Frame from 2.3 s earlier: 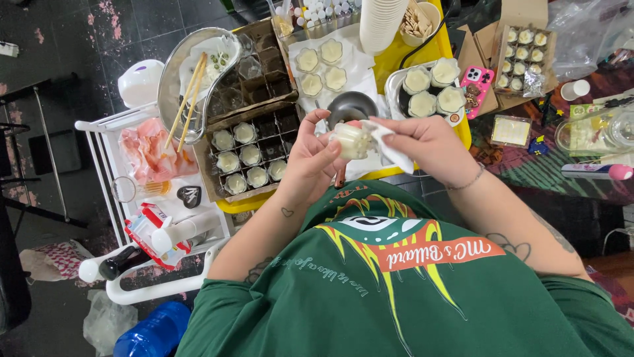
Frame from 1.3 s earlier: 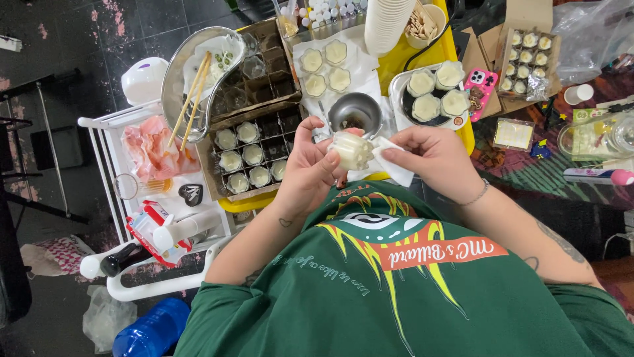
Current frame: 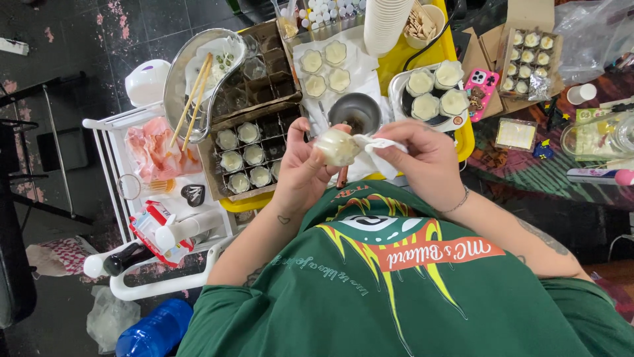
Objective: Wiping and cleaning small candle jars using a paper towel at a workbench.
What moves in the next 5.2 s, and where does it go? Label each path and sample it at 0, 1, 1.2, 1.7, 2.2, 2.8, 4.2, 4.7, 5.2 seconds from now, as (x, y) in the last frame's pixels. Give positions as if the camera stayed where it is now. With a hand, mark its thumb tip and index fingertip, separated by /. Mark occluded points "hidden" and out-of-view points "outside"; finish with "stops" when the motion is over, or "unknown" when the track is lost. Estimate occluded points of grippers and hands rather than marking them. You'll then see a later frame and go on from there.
small glass candle jar with white wax: (338, 148) (356, 142) (353, 138) (373, 160) (361, 76) (376, 70) (360, 78) stops
small glass candle jar with white wax: (278, 170) (278, 170) (278, 170) (278, 170) (278, 170) (278, 170) (278, 170) (278, 170) (280, 187)
white paper towel: (381, 154) (402, 138) (371, 144) (380, 132) (435, 158) (454, 157) (395, 188) (406, 192) (406, 180)
left hand: (316, 151)/(309, 126) (336, 140)/(331, 126) (339, 140)/(325, 127) (367, 169)/(343, 143) (372, 88)/(362, 52) (373, 81)/(367, 55) (284, 174)/(281, 163) (311, 185)/(292, 170) (296, 188)/(271, 178)
right hand: (379, 152)/(379, 143) (412, 128)/(414, 122) (383, 149)/(378, 130) (390, 123)/(381, 129) (457, 137)/(426, 135) (478, 136)/(445, 132) (387, 179)/(382, 184) (400, 182)/(394, 185) (403, 185)/(393, 173)

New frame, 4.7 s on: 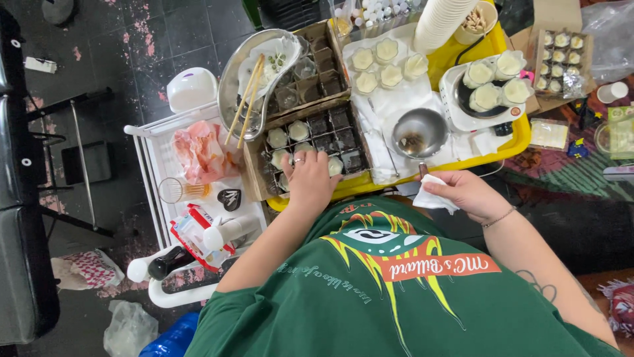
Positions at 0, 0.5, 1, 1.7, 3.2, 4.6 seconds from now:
small glass candle jar with white wax: (334, 166) (321, 172) (322, 163) (318, 155) (415, 138) (402, 131)
white paper towel: (433, 195) (437, 183) (421, 197) (420, 181) (406, 190) (425, 187)
left hand: (339, 178)/(323, 161) (323, 180)/(300, 168) (321, 170)/(298, 157) (319, 164)/(295, 153) (399, 158)/(393, 132) (394, 144)/(380, 127)
right hand: (428, 185)/(420, 187) (434, 187)/(424, 175) (417, 198)/(410, 195) (425, 173)/(413, 173) (403, 190)/(413, 139) (422, 187)/(417, 147)

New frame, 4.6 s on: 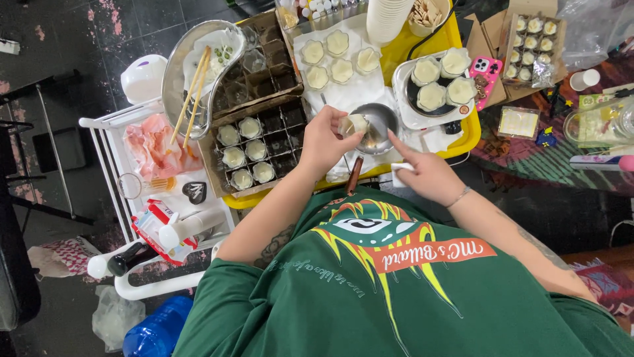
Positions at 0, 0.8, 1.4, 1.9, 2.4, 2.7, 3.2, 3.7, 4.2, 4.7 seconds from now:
white paper towel: (401, 174) (409, 174) (413, 164) (438, 161) (420, 152) (403, 134) (385, 174) (382, 176) (395, 169) (386, 171)
left hand: (361, 135)/(346, 119) (360, 133)/(343, 118) (360, 132)/(343, 117) (359, 132)/(340, 116) (355, 134)/(340, 117) (354, 149)/(349, 121) (366, 148)/(360, 118) (367, 148)/(360, 117) (365, 139)/(357, 113) (367, 141)/(358, 117)
right hand: (399, 174)/(388, 133) (407, 175)/(399, 142) (407, 161)/(399, 137) (436, 142)/(412, 141) (422, 130)/(400, 139) (400, 142)/(395, 123) (384, 173)/(377, 119) (382, 176)/(370, 129) (393, 169)/(387, 124) (382, 170)/(380, 124)

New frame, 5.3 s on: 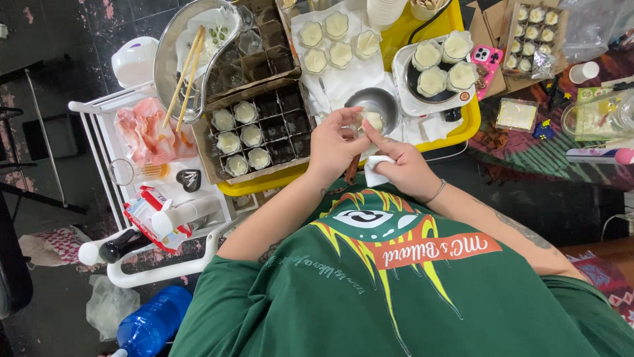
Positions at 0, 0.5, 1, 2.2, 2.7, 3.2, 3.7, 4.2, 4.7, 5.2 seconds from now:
small glass candle jar with white wax: (369, 124) (362, 101) (362, 101) (351, 118) (356, 101) (367, 101) (366, 105) (364, 110) (355, 103) (359, 98)
white paper towel: (377, 170) (403, 152) (403, 158) (394, 120) (391, 131) (384, 154) (385, 153) (400, 148) (408, 140) (425, 131)
left hand: (370, 137)/(361, 111) (365, 113)/(352, 92) (366, 109)/(354, 92) (335, 107)/(363, 107) (337, 95)/(364, 96) (356, 102)/(364, 94) (354, 104)/(362, 99) (354, 111)/(358, 104) (345, 103)/(348, 97) (353, 94)/(354, 94)
right hand: (377, 168)/(363, 123) (407, 158)/(401, 112) (408, 162)/(394, 129) (392, 119)/(389, 115) (392, 127)/(381, 114) (383, 152)/(365, 112) (384, 149)/(375, 108) (397, 143)/(376, 109) (402, 141)/(402, 108) (422, 148)/(399, 117)

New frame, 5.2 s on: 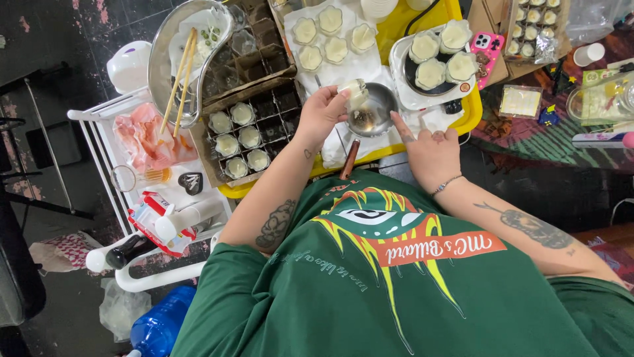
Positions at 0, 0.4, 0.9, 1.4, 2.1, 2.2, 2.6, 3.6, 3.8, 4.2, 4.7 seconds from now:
small glass candle jar with white wax: (354, 94) (353, 93) (343, 99) (345, 120) (361, 117) (361, 116) (358, 120) (374, 144) (383, 146) (373, 142) (371, 138)
white paper towel: (421, 125) (431, 128) (416, 152) (387, 120) (378, 132) (381, 132) (382, 135) (392, 106) (391, 101) (386, 102) (382, 103)
left hand: (347, 91)/(348, 91) (346, 89)/(348, 93) (331, 96)/(339, 93) (330, 115)/(347, 106) (363, 135)/(352, 103) (364, 136)/(354, 105) (365, 134)/(355, 100) (366, 153)/(370, 121) (377, 158)/(381, 126) (371, 161)/(369, 122) (369, 153)/(370, 115)
right hand: (419, 143)/(395, 113) (425, 152)/(403, 124) (418, 149)/(402, 120) (387, 112)/(379, 102) (376, 126)/(377, 100) (378, 122)/(376, 102) (383, 116)/(382, 92) (417, 71)/(378, 70) (426, 70)/(385, 59) (423, 76)/(397, 67) (392, 101)/(379, 97)

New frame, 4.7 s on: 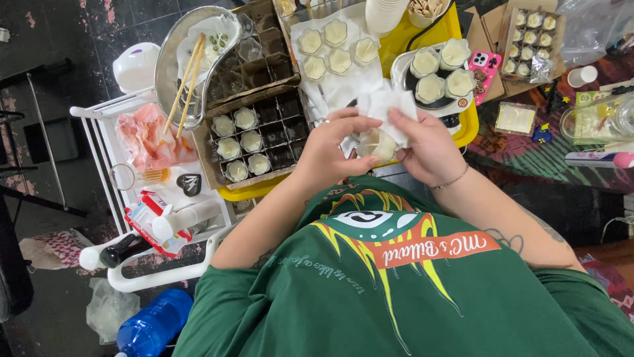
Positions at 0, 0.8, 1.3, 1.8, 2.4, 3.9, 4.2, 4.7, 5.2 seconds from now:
small glass candle jar with white wax: (377, 146) (369, 135) (380, 149) (380, 150) (391, 148) (380, 147) (376, 145) stops
white paper towel: (388, 113) (373, 124) (367, 148) (375, 134) (376, 154) (392, 133) (387, 144) (387, 140) (394, 133)
left hand: (374, 161)/(377, 124) (373, 144)/(343, 96) (386, 172)/(384, 116) (386, 168)/(378, 122) (377, 197)/(374, 123) (369, 160)/(371, 134) (368, 153)/(371, 124) (380, 160)/(371, 127) (380, 158)/(367, 125)
right hand: (398, 111)/(386, 107) (391, 118)/(367, 107) (391, 121)/(368, 124) (394, 115)/(377, 129) (391, 116)/(382, 138) (398, 109)/(389, 114) (389, 120)/(366, 121) (389, 145)/(386, 125) (398, 115)/(377, 118)

